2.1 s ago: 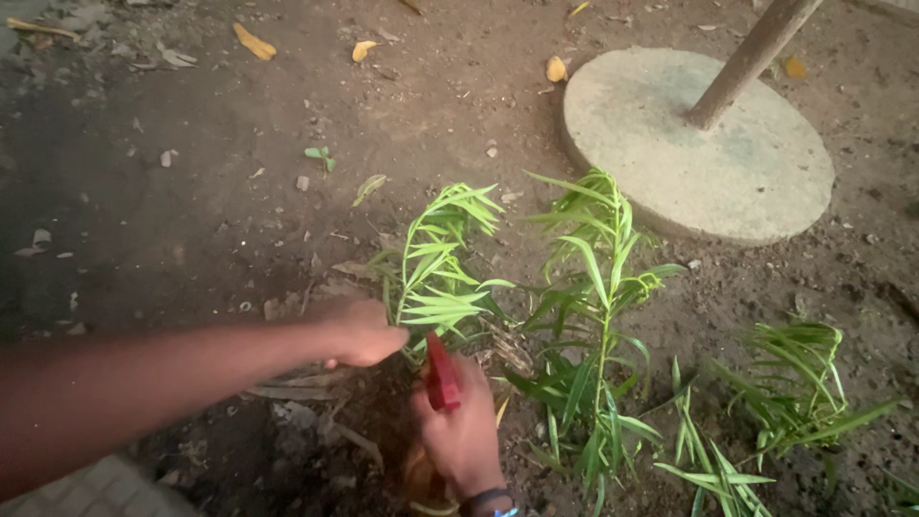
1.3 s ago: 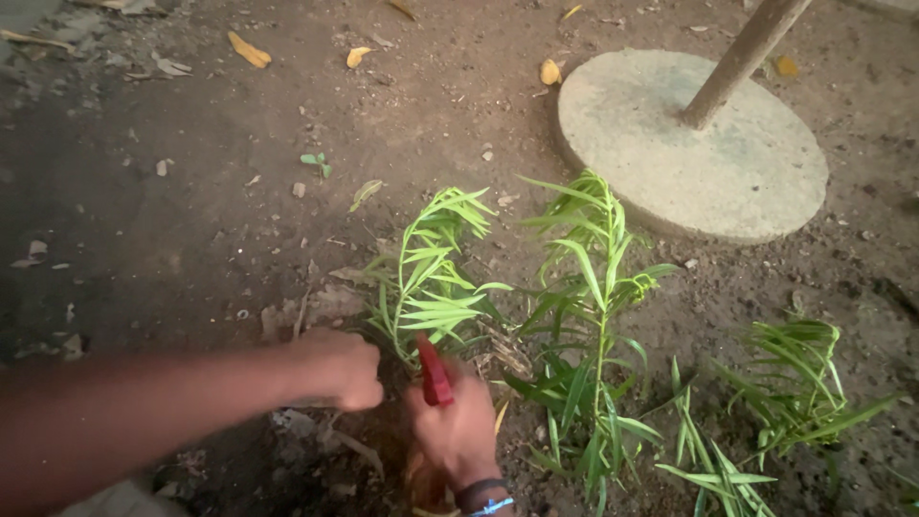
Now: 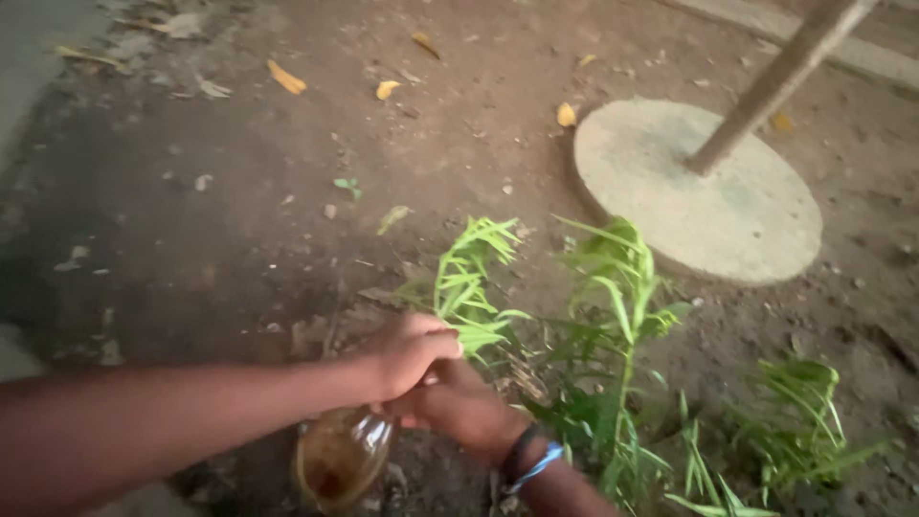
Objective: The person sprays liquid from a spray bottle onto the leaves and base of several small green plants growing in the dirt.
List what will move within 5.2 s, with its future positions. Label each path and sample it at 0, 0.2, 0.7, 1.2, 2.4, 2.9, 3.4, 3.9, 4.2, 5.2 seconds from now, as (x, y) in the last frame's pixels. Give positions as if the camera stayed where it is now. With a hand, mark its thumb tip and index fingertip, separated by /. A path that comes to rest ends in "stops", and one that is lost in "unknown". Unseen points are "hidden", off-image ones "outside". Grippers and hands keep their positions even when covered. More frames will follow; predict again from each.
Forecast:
clear yellowish spray bottle with red trigger head: (356, 434) (352, 425) (337, 387) (333, 384) (401, 379) (371, 239) (372, 260) (382, 254) (395, 259) (403, 258)
left hand: (456, 347)/(448, 363) (434, 320)/(436, 339) (418, 307)/(399, 320) (402, 319)/(399, 323) (477, 316)/(483, 324) (454, 195)/(447, 207) (415, 201)/(427, 199) (429, 179)/(436, 199) (437, 167)/(451, 163) (449, 169)/(456, 167)
right hand: (399, 399)/(386, 372) (412, 383)/(396, 365) (488, 309)/(440, 258) (471, 317)/(464, 302) (551, 287)/(567, 286) (569, 276)/(564, 252) (560, 238)/(544, 222) (528, 186)/(527, 183) (520, 173)/(512, 167) (505, 179)/(504, 180)

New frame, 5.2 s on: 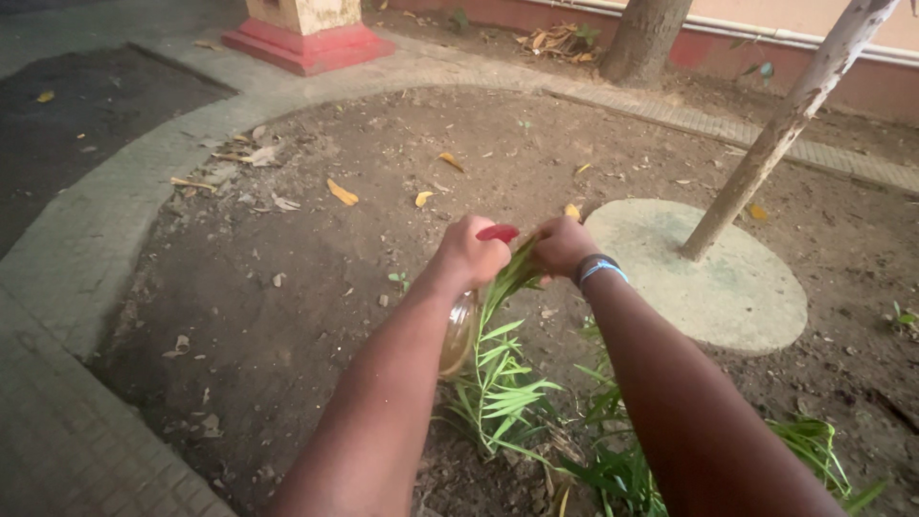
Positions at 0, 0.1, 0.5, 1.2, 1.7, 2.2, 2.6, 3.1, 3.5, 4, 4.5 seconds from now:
clear yellowish spray bottle with red trigger head: (462, 312) (462, 311) (470, 309) (463, 328) (468, 329) (479, 315) (474, 315) (476, 312) (466, 328) (471, 321) (472, 321)
left hand: (501, 246)/(503, 244) (500, 246)/(503, 245) (491, 245)/(501, 233) (482, 265)/(495, 273) (460, 261)/(471, 268) (455, 256)/(456, 234) (457, 253)/(469, 249) (453, 253)/(463, 248) (451, 271)/(456, 268) (455, 268)/(462, 265) (464, 263)/(472, 251)

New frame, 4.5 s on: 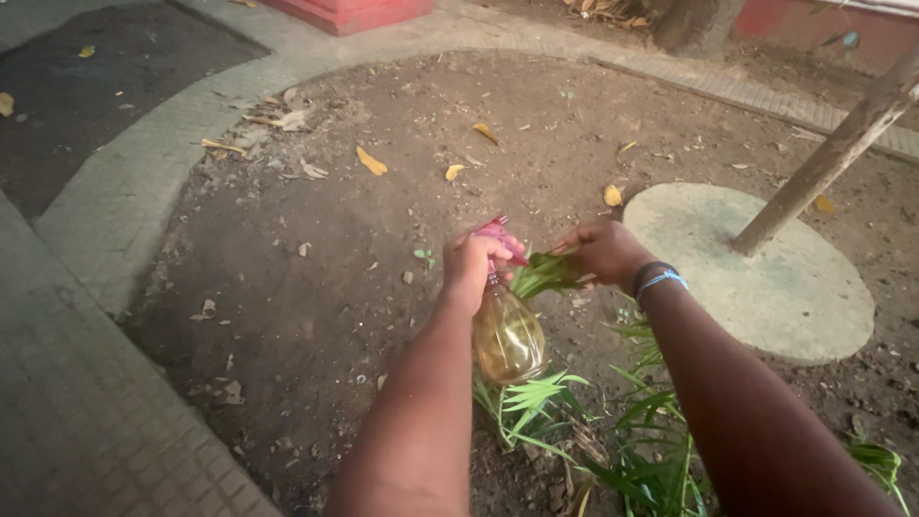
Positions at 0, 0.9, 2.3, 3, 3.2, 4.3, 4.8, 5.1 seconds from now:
clear yellowish spray bottle with red trigger head: (504, 314) (503, 327) (497, 339) (494, 347) (488, 350) (530, 291) (642, 316) (668, 367)
left hand: (499, 252)/(509, 240) (501, 272)/(513, 260) (492, 278)/(504, 280) (504, 286)/(512, 292) (499, 287)/(508, 293) (534, 215)/(528, 220) (566, 229)/(536, 237) (509, 321)/(484, 301)
right hand: (566, 261)/(559, 255) (570, 258)/(561, 253) (576, 254)/(564, 241) (590, 259)/(566, 243) (593, 262)/(570, 246) (534, 267)/(537, 228) (627, 258)/(609, 261) (628, 308)/(603, 276)

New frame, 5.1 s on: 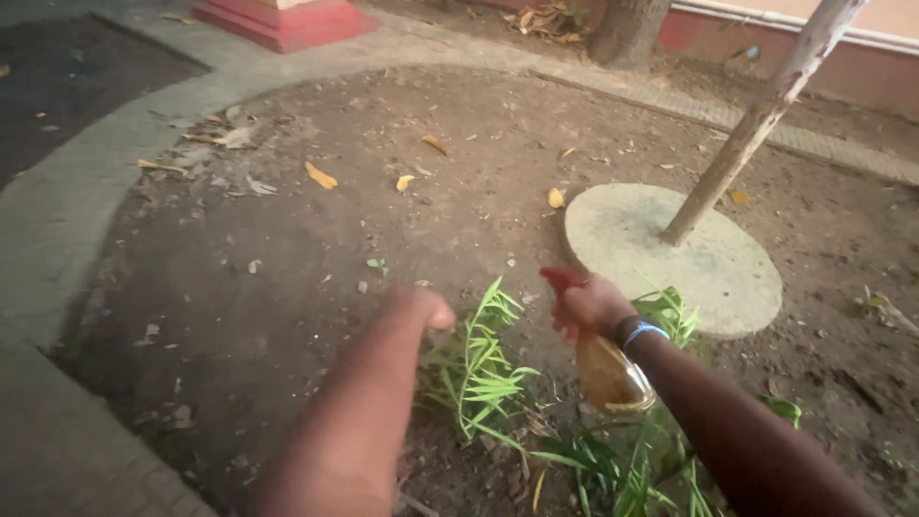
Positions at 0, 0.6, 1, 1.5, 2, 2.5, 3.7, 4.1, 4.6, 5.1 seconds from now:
clear yellowish spray bottle with red trigger head: (605, 353) (600, 373) (594, 389) (605, 376) (599, 389) (609, 381) (607, 371) (610, 360) (616, 362) (524, 316)
left hand: (460, 322)/(437, 305) (474, 334)/(459, 326) (466, 325)/(458, 320) (458, 306)/(444, 302) (466, 305)/(458, 312) (473, 314)/(462, 321) (477, 310)/(465, 307) (479, 313)/(465, 305) (479, 315)/(466, 304) (514, 299)/(509, 296)
right hand: (566, 301)/(543, 273) (548, 330)/(526, 333) (548, 363)/(502, 344) (556, 371)/(529, 360) (553, 334)/(522, 312) (545, 362)/(523, 361) (527, 369)/(526, 379) (529, 370)/(547, 383) (512, 375)/(552, 382) (523, 251)/(533, 269)

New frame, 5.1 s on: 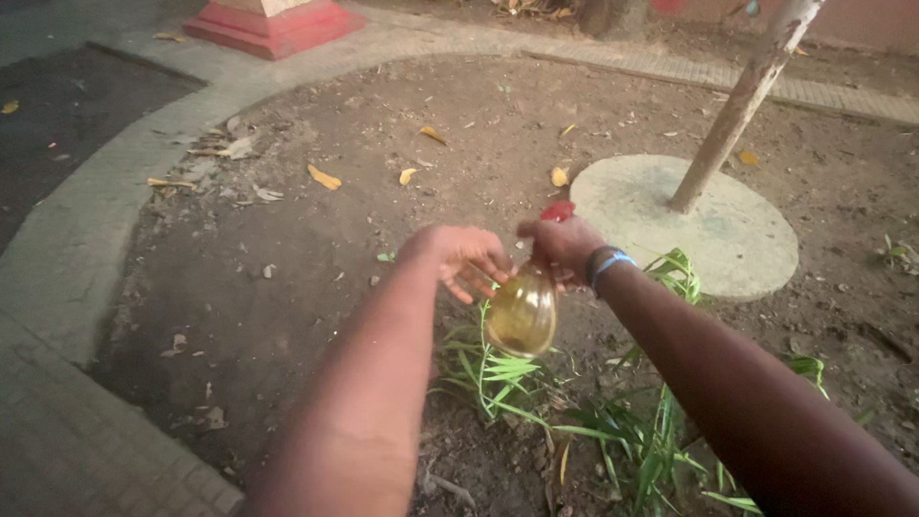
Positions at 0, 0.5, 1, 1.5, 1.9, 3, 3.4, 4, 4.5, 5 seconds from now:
clear yellowish spray bottle with red trigger head: (528, 294) (445, 283) (393, 290) (400, 307) (400, 305) (434, 285) (439, 291) (447, 294) (450, 297) (453, 299)
left hand: (516, 277)/(512, 276) (475, 247)/(473, 243) (410, 255)/(427, 244) (424, 284)/(420, 289) (442, 275)/(438, 277) (460, 231)/(477, 213) (482, 228)/(483, 219) (492, 225)/(499, 224) (495, 230)/(496, 232) (502, 229)/(505, 228)
right hand: (522, 230)/(534, 247) (482, 225)/(483, 238) (505, 379)/(456, 342) (514, 344)/(497, 328) (551, 324)/(537, 303) (569, 266)/(580, 252) (546, 232)/(540, 222) (537, 238)/(530, 228) stops

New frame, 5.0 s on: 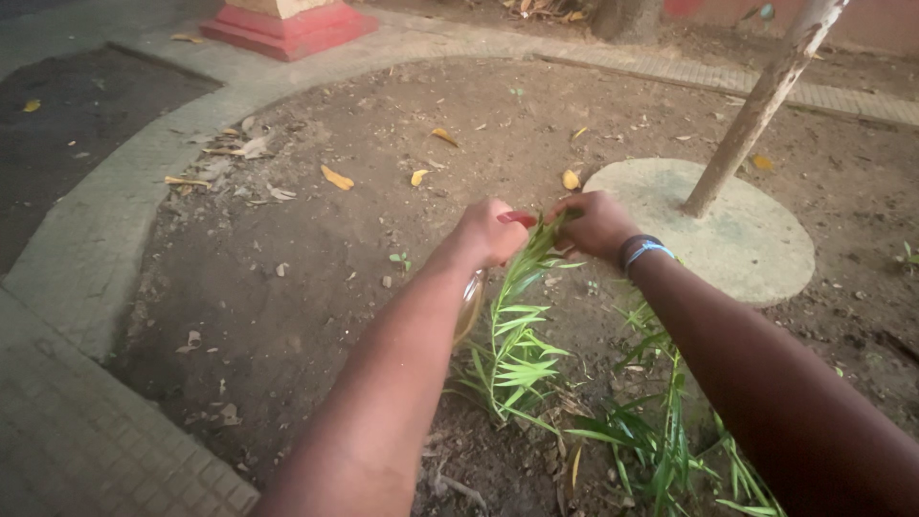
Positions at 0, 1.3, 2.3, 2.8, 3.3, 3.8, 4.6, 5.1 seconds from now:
clear yellowish spray bottle with red trigger head: (470, 299) (472, 300) (472, 302) (470, 295) (472, 296) (485, 290) (526, 278) (614, 288)
left hand: (520, 230)/(523, 229) (523, 236)/(514, 240) (516, 242)/(513, 256) (511, 245)/(505, 242) (519, 245)/(508, 241) (514, 255)/(499, 276) (537, 188)/(534, 207) (524, 209)/(521, 221)
right hand: (558, 238)/(547, 223) (551, 237)/(542, 226) (569, 225)/(571, 205) (587, 238)/(581, 237) (583, 249)/(576, 253) (571, 251)/(572, 259) (511, 247)/(524, 227) (573, 237)/(557, 219)

